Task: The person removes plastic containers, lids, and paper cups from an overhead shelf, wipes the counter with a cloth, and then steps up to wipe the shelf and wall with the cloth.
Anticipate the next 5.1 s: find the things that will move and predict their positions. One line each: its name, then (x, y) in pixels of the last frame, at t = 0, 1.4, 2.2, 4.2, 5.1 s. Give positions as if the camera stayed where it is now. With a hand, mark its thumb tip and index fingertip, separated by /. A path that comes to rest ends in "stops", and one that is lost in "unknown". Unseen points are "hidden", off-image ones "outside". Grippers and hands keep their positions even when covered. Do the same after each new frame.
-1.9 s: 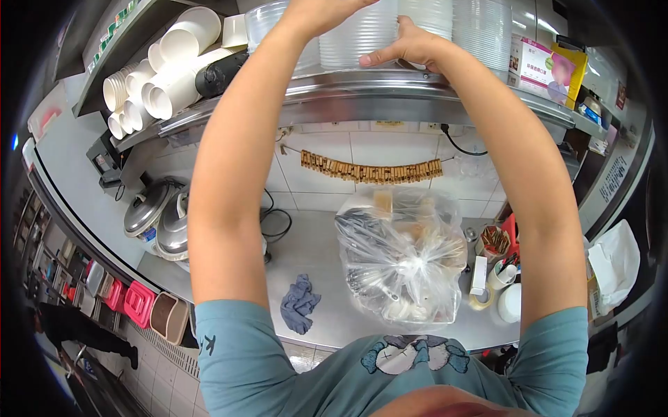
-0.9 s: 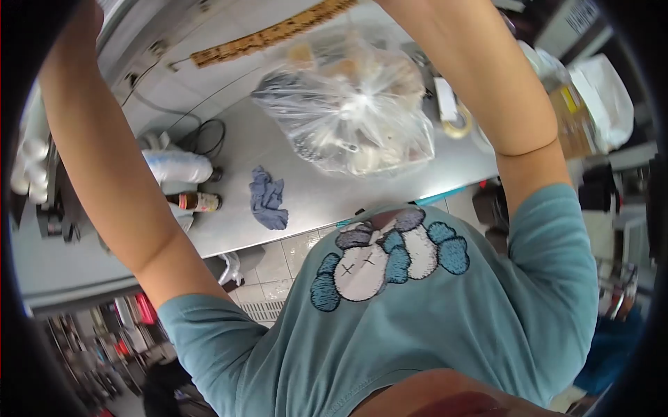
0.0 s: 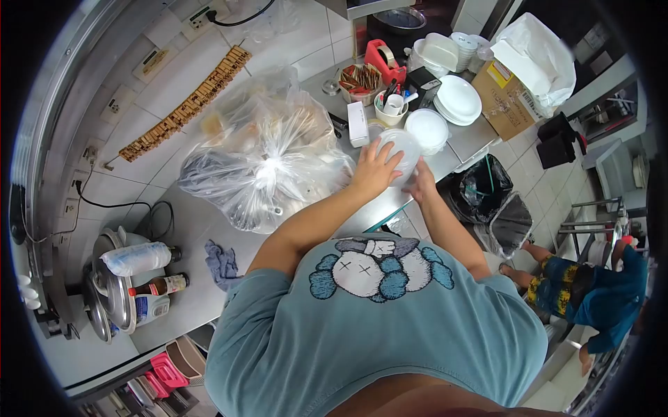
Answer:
stack of clear plastic bowls: hidden hidden (473, 123) (468, 86) (468, 86)
right hand: (420, 155)/(412, 158) (318, 164)/(314, 136) (494, 144)/(484, 131) unknown

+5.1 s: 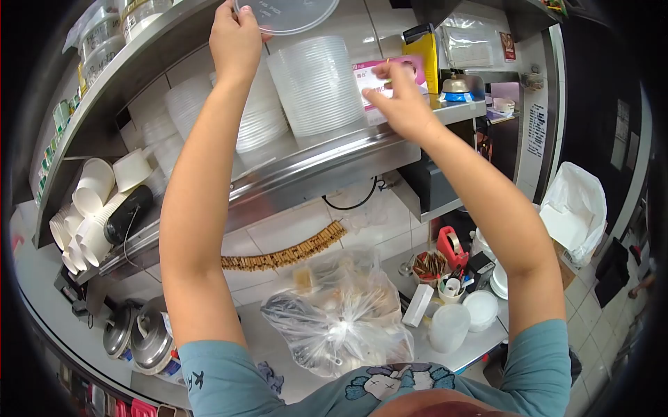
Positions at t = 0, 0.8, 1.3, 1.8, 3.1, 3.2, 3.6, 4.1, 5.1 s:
stack of wide translucent plastic containers: (315, 89) (319, 84) (313, 102) hidden (521, 303) (521, 302) (517, 306) stops
large clear flat lid: (290, 13) (311, 38) hidden hidden hidden hidden hidden hidden hidden
pink mask box: (388, 81) (388, 81) (388, 81) (388, 81) (388, 81) (388, 81) (388, 81) (365, 68) (194, 318)
yellow booklet with calculator: (422, 54) (422, 54) (422, 54) (422, 54) (422, 54) (422, 54) (422, 54) (422, 54) (373, 96)
left hand: (247, 4)/outside (298, 28)/(272, 44) (289, 31)/(274, 31) (434, 269)/(442, 191) (511, 312)/(519, 293) (515, 300)/(522, 285) (407, 71)/(392, 43) (344, 69)/(331, 58) (165, 381)/(137, 359)
right hand: (363, 94)/(375, 74) (341, 131)/(372, 110) (332, 134)/(357, 83) (470, 281)/(506, 184) (504, 334)/(529, 313) (502, 338)/(527, 317) (541, 323)/(563, 313) (522, 266)/(535, 249) (410, 86)/(375, 79)

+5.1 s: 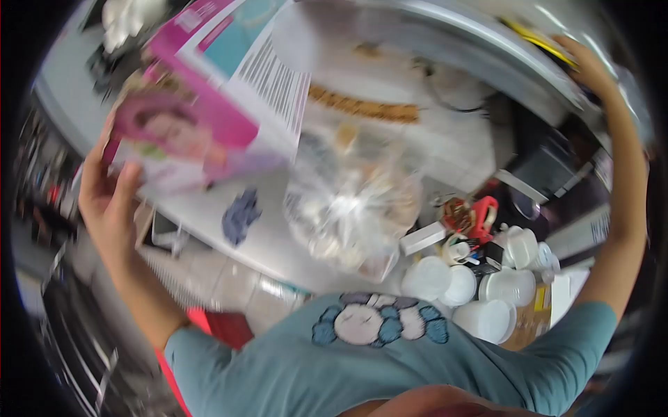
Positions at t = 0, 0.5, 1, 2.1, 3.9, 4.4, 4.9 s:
pink mask box: (214, 99) (202, 205) (254, 232) (253, 175) stops
yellow booklet with calculator: (541, 44) hidden hidden (237, 198) (243, 200) stops
blue-grey cloth: (241, 216) (241, 216) (241, 216) (200, 220) (214, 221) stops
left hand: (130, 165)/(113, 129) (186, 234)/(177, 216) (239, 248)/(235, 232) (187, 226)/(190, 223) unknown
right hand: (577, 72)/(555, 35) (563, 45)/(561, 18) unknown

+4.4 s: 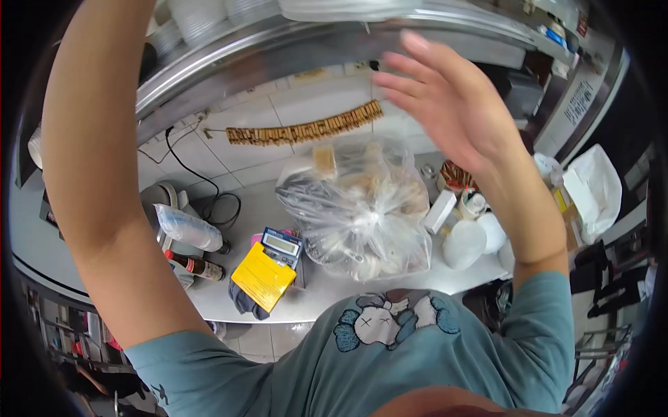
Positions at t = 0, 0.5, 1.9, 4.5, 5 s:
stack of whitish plastic lids: hidden hidden (457, 156) (417, 149) (417, 149)
tall stack of clear plastic lids: (250, 10) hidden hidden hidden outside

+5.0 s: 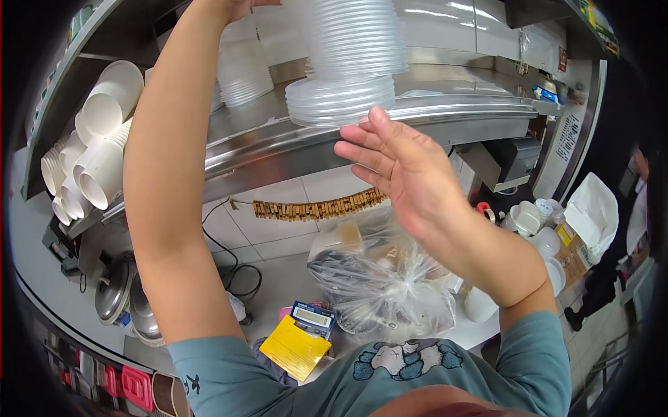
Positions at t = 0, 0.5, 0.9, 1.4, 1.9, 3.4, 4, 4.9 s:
tall stack of clear plastic lids: (348, 57) (408, 81) (543, 147) (585, 211) (574, 229) (457, 240) stops
stack of small clear plastic containers: (243, 71) (243, 71) (243, 71) (243, 71) (243, 71) (243, 71) (245, 61) (478, 252)
left hand: outside outside (596, 37)/outside (614, 146)/(593, 91) (598, 210)/(594, 168) (458, 240)/(450, 224) (209, 41)/outside (468, 247)/(465, 164)
right hand: (379, 107)/(363, 123) (468, 125)/(439, 120) (571, 175)/(551, 152) (610, 219)/(594, 202) (588, 231)/(573, 215) (492, 272)/(501, 260) (514, 270)/(525, 258) (499, 301)/(542, 233)

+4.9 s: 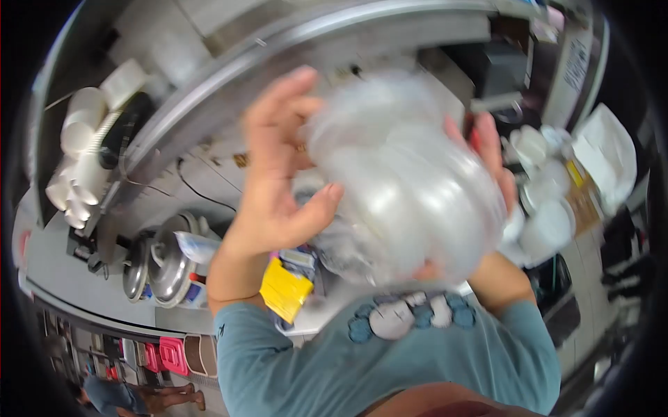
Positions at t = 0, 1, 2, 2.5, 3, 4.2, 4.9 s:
stack of small clear plastic containers: (405, 182) (453, 272) (538, 220) (517, 207) stops
stack of small clear plastic lids: (175, 57) (175, 57) (175, 57) (175, 57) (184, 48) (478, 85) (516, 255)
left hand: (330, 178)/(298, 77) (446, 267)/(442, 247) (460, 268)/(461, 250) (433, 247)/(436, 231) (178, 24)/(163, 16) (368, 26)/outside (508, 270)/(524, 255)
right hand: (411, 253)/(476, 156) (482, 261)/(476, 251) (535, 235)/(551, 214) (513, 232)/(511, 204) (516, 234)/(527, 213) (591, 117)/(514, 54) (518, 265)/(513, 262)

